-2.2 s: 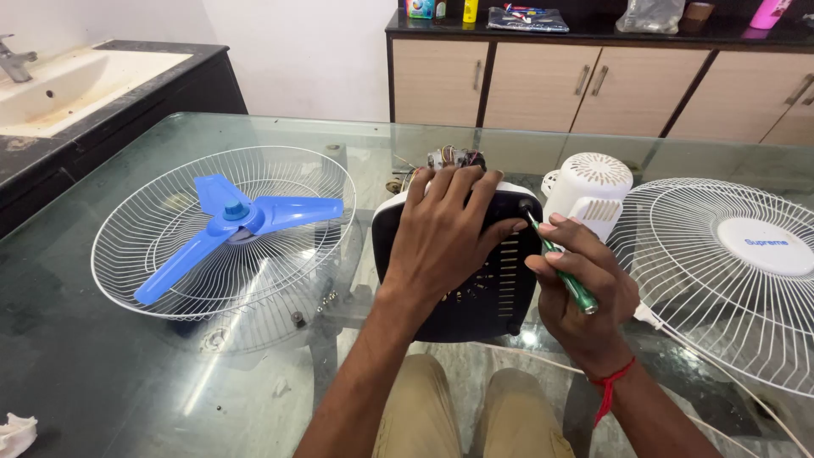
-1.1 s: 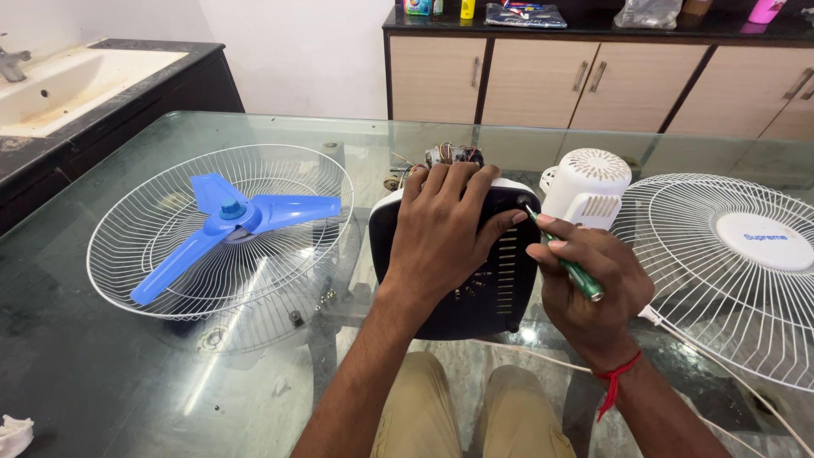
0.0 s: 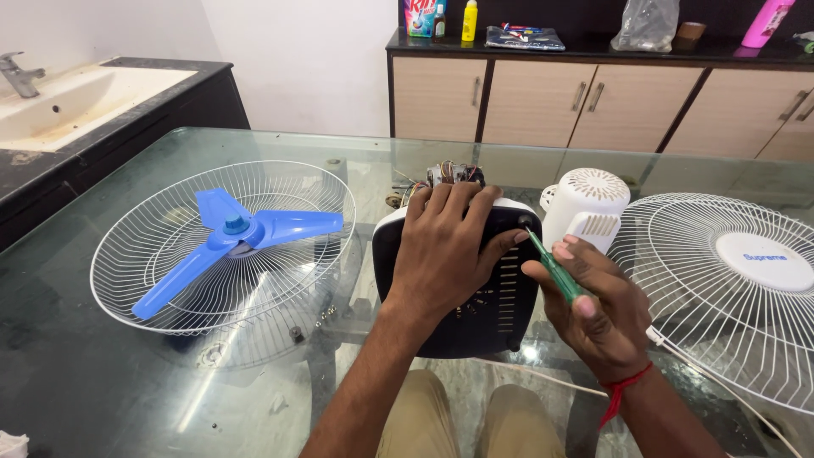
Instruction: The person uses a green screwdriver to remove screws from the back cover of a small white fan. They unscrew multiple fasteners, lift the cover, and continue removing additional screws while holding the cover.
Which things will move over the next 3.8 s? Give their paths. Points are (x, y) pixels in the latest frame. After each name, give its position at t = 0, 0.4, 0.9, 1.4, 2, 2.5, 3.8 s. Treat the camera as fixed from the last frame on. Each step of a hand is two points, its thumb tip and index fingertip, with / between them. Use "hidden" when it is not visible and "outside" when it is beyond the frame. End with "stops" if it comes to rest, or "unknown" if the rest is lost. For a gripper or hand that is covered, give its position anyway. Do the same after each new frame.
right hand: (531, 276)/(569, 292) (528, 276)/(569, 304) (533, 274)/(564, 283) (561, 305)/(553, 255) (538, 279)/(572, 286) (542, 281)/(563, 284) (550, 266)/(584, 300)

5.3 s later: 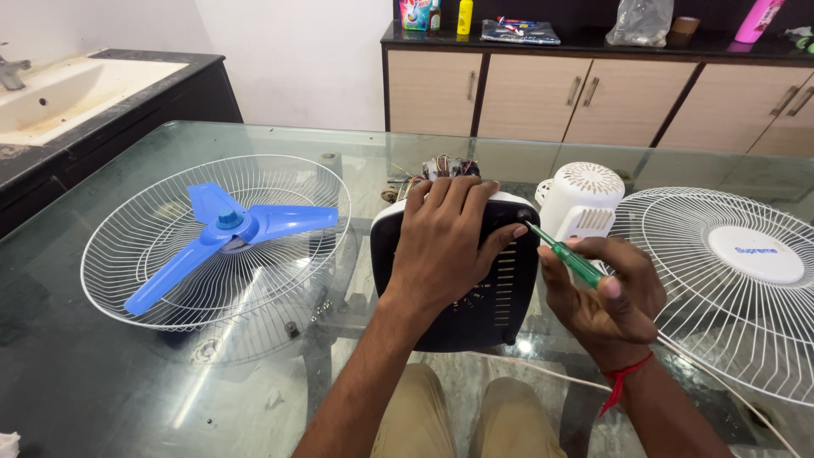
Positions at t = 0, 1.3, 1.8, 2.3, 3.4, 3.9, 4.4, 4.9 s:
green screwdriver: (571, 260) (558, 270) (561, 269) (547, 272) (551, 269) (554, 271) (550, 269) (546, 272)
right hand: (538, 256)/(614, 278) (529, 270)/(578, 285) (532, 262)/(580, 279) (529, 271)/(554, 289) (544, 263)/(561, 294) (531, 262)/(574, 294) (528, 264)/(569, 296) (532, 268)/(562, 296)

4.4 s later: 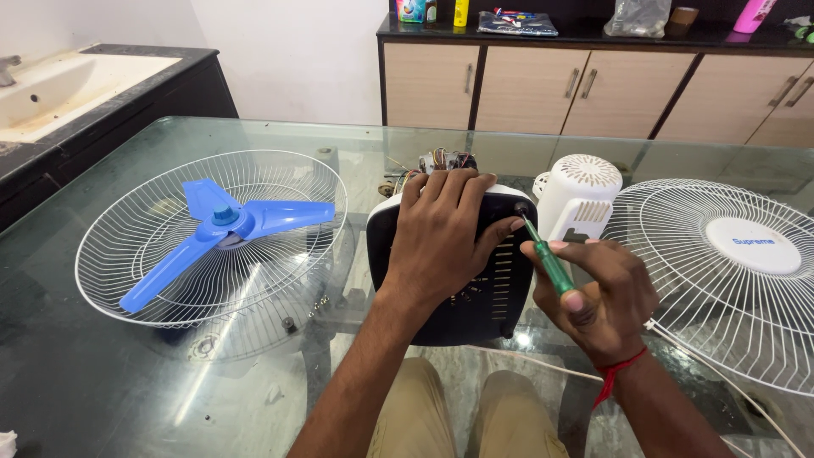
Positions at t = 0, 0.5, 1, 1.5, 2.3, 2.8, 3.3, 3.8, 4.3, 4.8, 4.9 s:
right hand: (527, 258)/(569, 289) (532, 262)/(562, 289) (530, 254)/(573, 286) (523, 260)/(572, 289) (518, 270)/(557, 278) (540, 267)/(539, 281) (526, 252)/(573, 287) (538, 257)/(542, 295) (531, 254)/(581, 282) (536, 256)/(562, 288) (525, 256)/(568, 287)

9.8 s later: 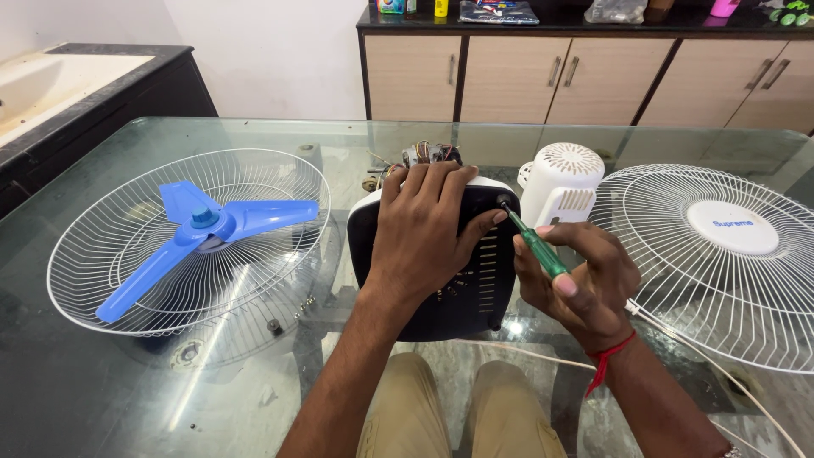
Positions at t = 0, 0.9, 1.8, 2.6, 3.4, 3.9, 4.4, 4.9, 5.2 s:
right hand: (515, 248)/(555, 273) (509, 253)/(541, 276) (511, 254)/(544, 277) (511, 256)/(555, 276) (509, 253)/(544, 276) (514, 253)/(539, 276) (518, 247)/(550, 275) (511, 249)/(548, 275) (524, 245)/(551, 269)

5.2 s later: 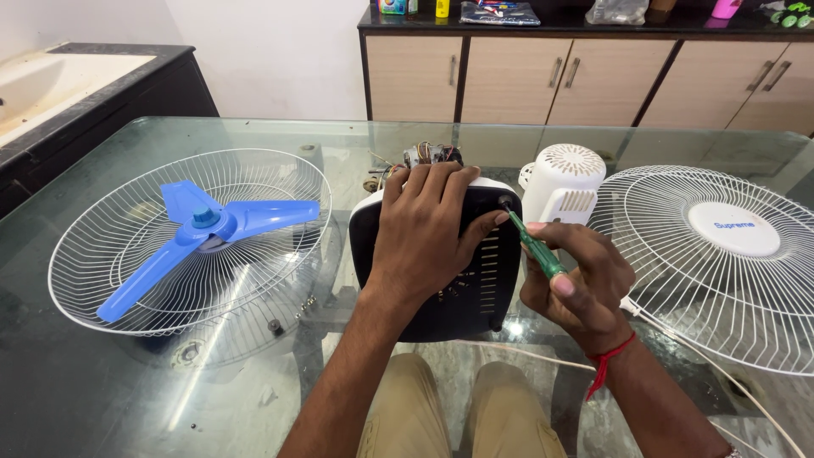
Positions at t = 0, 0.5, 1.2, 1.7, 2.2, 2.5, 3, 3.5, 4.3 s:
green screwdriver: (538, 249) (537, 248) (541, 251) (548, 252) (550, 252) (554, 251) (544, 252) stops
left hand: (507, 219)/(468, 174) (506, 219)/(467, 174) (513, 226)/(484, 174) (512, 221)/(501, 182) (506, 216)/(503, 193) stops
right hand: (526, 245)/(554, 269) (521, 247)/(550, 270) (529, 245)/(552, 271) (530, 247)/(566, 270) (524, 253)/(569, 264) (528, 248)/(571, 261) (516, 249)/(559, 274) stops

